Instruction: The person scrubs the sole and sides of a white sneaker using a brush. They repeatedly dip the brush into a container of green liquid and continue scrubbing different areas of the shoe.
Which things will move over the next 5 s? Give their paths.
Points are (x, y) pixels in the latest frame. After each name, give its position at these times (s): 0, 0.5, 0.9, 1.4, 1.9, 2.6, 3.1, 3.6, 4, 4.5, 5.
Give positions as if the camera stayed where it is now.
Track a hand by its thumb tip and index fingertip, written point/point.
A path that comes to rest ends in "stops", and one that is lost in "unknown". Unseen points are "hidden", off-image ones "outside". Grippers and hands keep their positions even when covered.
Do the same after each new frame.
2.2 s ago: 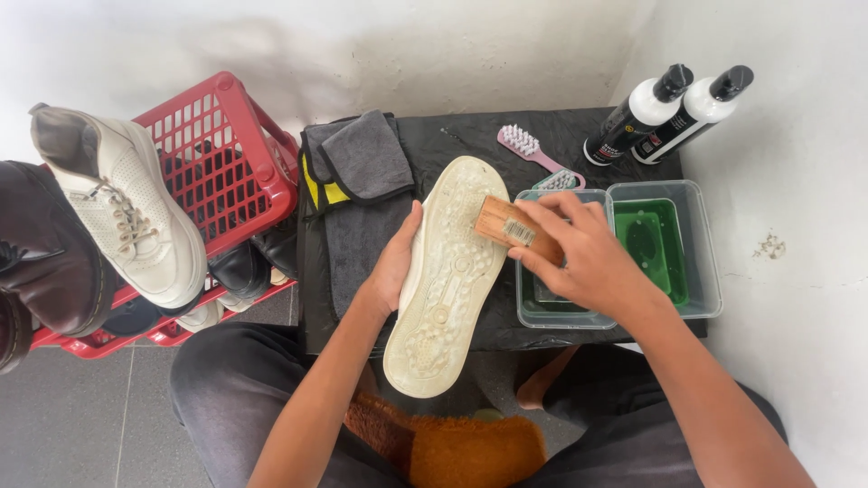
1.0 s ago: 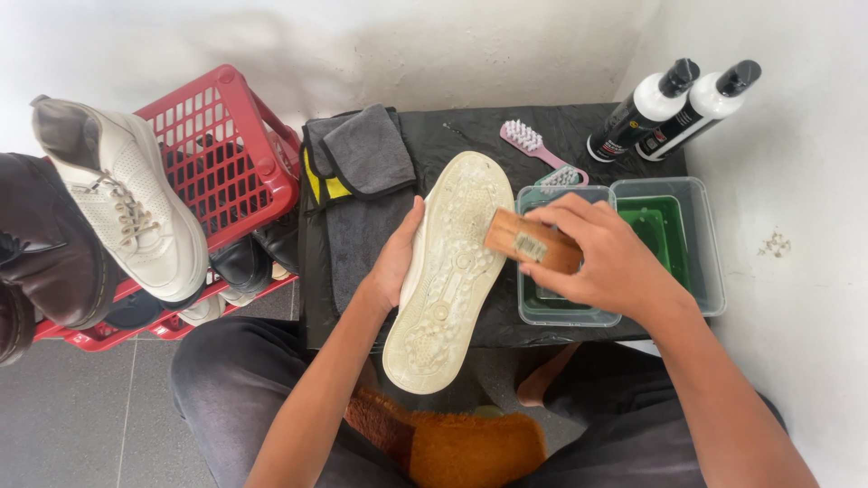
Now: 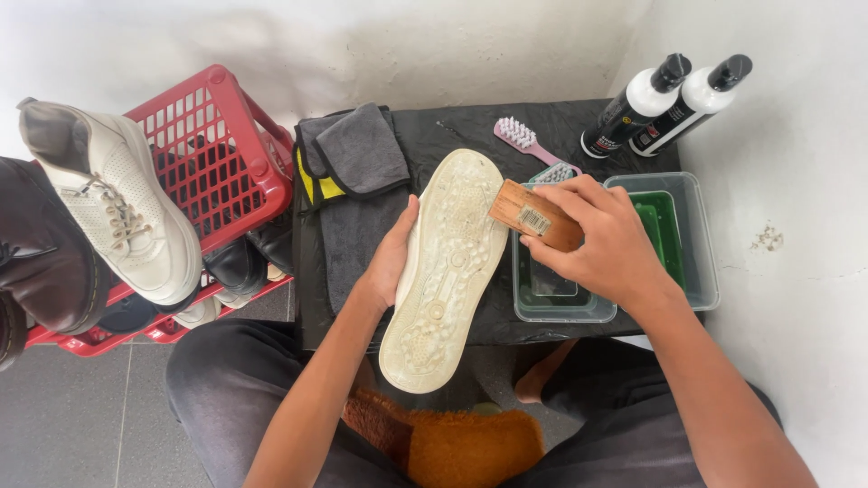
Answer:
wooden scrub brush: (536, 218) (535, 227) (537, 238) (536, 216) (539, 201) (534, 222) (525, 225) (519, 245) (511, 267) (499, 297) (493, 301)
left hand: (407, 190)/(441, 221) (414, 191)/(445, 222) (418, 195)/(446, 225) (417, 192)/(444, 226) (413, 193)/(443, 226) (417, 193)/(446, 226) (407, 188)/(437, 221) (414, 176)/(454, 215) (414, 176)/(455, 210) (406, 189)/(438, 215) (404, 186)/(436, 212)
right hand: (530, 242)/(536, 194) (527, 253)/(530, 204) (530, 262)/(528, 212) (528, 241)/(532, 190) (531, 222)/(540, 175) (525, 245)/(531, 193) (519, 246)/(524, 198) (511, 264)/(516, 218) (507, 287)/(509, 243) (500, 319)/(494, 276) (493, 323)/(486, 278)

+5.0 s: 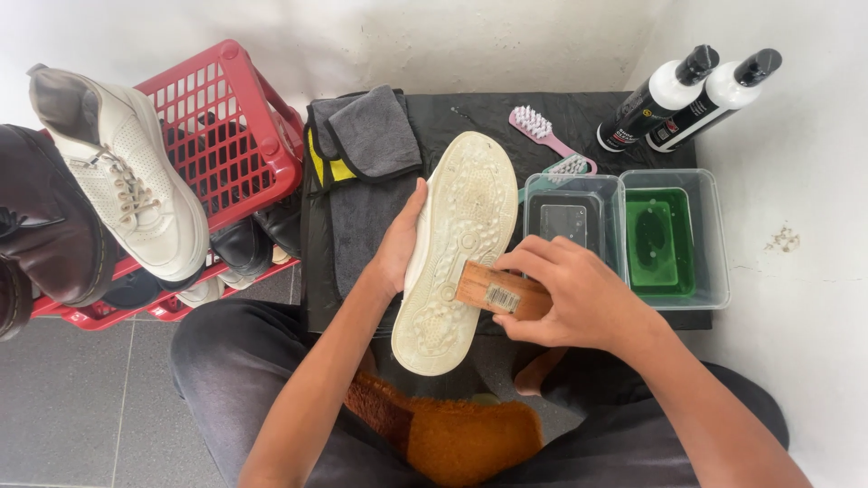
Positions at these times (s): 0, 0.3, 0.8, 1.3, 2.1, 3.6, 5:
wooden scrub brush: (503, 294) (497, 307) (493, 302) (503, 292) (506, 297) (531, 236) (531, 225)
right hand: (502, 317)/(496, 270) (498, 332)/(488, 280) (489, 328)/(485, 278) (499, 314)/(497, 267) (504, 321)/(496, 271) (522, 255)/(530, 210) (519, 243)/(532, 198)

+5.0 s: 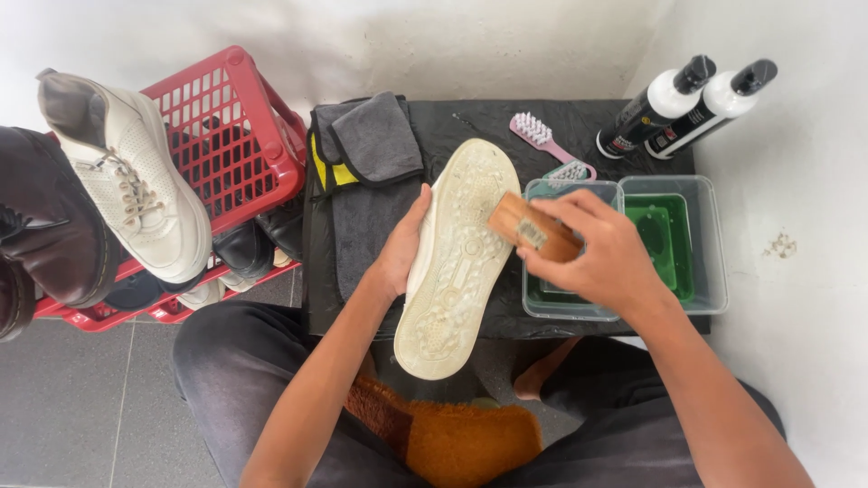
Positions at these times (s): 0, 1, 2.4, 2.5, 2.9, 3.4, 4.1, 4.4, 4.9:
white sneaker with cream sole: (454, 258) (457, 259) (455, 222) stops
wooden scrub brush: (534, 229) (518, 269) (539, 240) (530, 241) (519, 267) (519, 265) (514, 277) (504, 307) (512, 282)
left hand: (420, 181)/(452, 209) (420, 181)/(455, 209) (403, 142)/(446, 173) (400, 147)/(452, 171) (416, 154)/(455, 176) (420, 148)/(451, 178) (417, 148)/(451, 176) (414, 156)/(442, 179) (416, 149)/(449, 180)
right hand: (522, 247)/(535, 203) (513, 289)/(513, 244) (530, 258)/(539, 212) (520, 258)/(530, 214) (512, 289)/(513, 241) (510, 286)/(520, 239) (509, 301)/(516, 254) (506, 333)/(500, 282) (511, 306)/(515, 259)

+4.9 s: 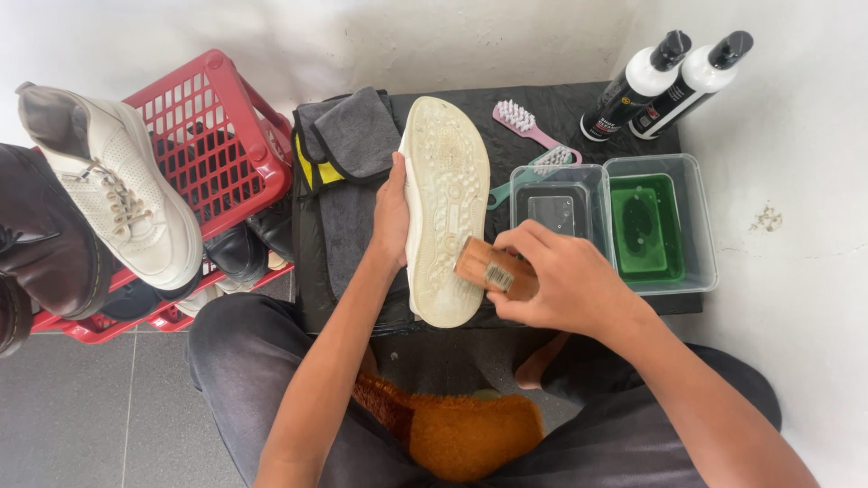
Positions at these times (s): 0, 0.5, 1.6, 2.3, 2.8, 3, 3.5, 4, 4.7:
wooden scrub brush: (498, 271) (485, 300) (466, 307) (461, 272) (473, 232) (471, 247) (478, 223) (473, 255) (468, 274)
right hand: (498, 294)/(500, 248) (488, 325)/(478, 277) (467, 328)/(447, 279) (457, 297)/(443, 244) (468, 258)/(460, 204) (467, 272)/(456, 220) (473, 247)/(467, 194) (469, 280)/(460, 226) (462, 299)/(454, 248)

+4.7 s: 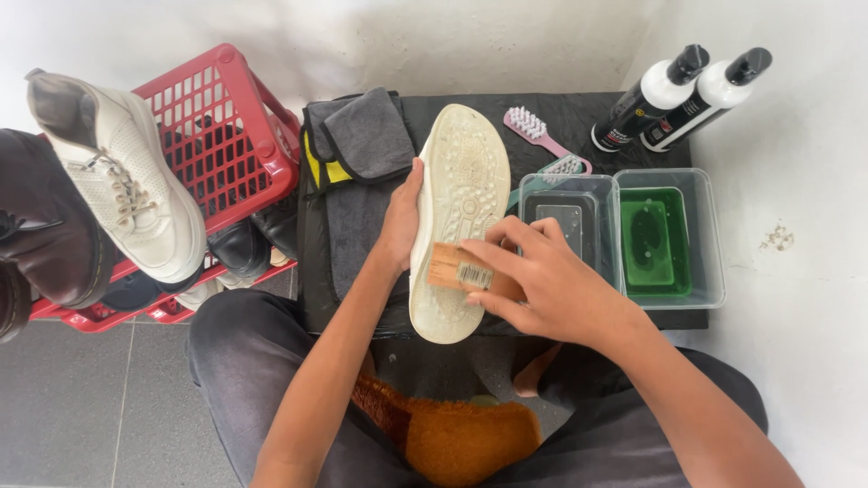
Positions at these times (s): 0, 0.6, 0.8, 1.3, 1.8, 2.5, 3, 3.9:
wooden scrub brush: (476, 274) (481, 256) (481, 257) (482, 249) (481, 241) (483, 242) (487, 231) (476, 277)
right hand: (470, 298)/(463, 247) (474, 284)/(466, 227) (474, 287)/(466, 231) (476, 277)/(468, 222) (476, 268)/(468, 213) (479, 270)/(471, 214) (483, 257)/(478, 198) (473, 303)/(460, 249)

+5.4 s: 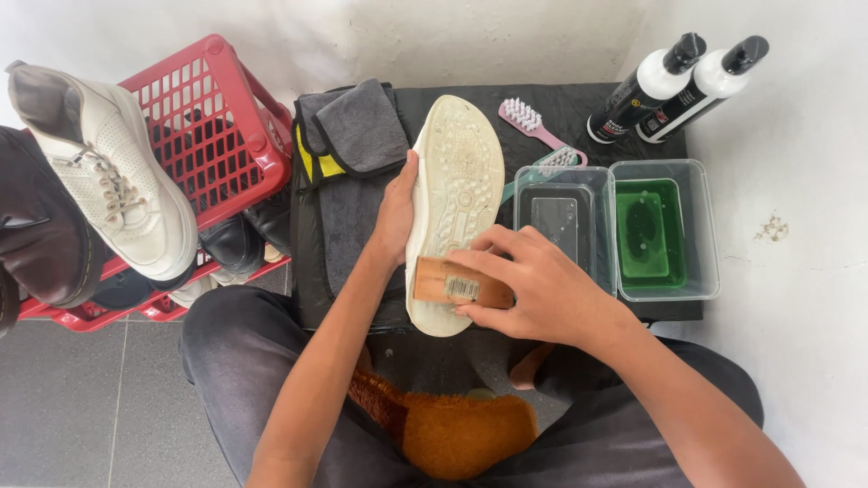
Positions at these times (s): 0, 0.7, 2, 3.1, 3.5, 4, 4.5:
wooden scrub brush: (462, 286) (461, 274) (469, 252) (480, 275) (479, 286) (482, 276) (507, 237)
right hand: (466, 313)/(450, 257) (462, 302)/(449, 249) (466, 281)/(456, 224) (479, 305)/(469, 252) (480, 315)/(467, 259) (483, 302)/(468, 251) (499, 260)/(500, 210)

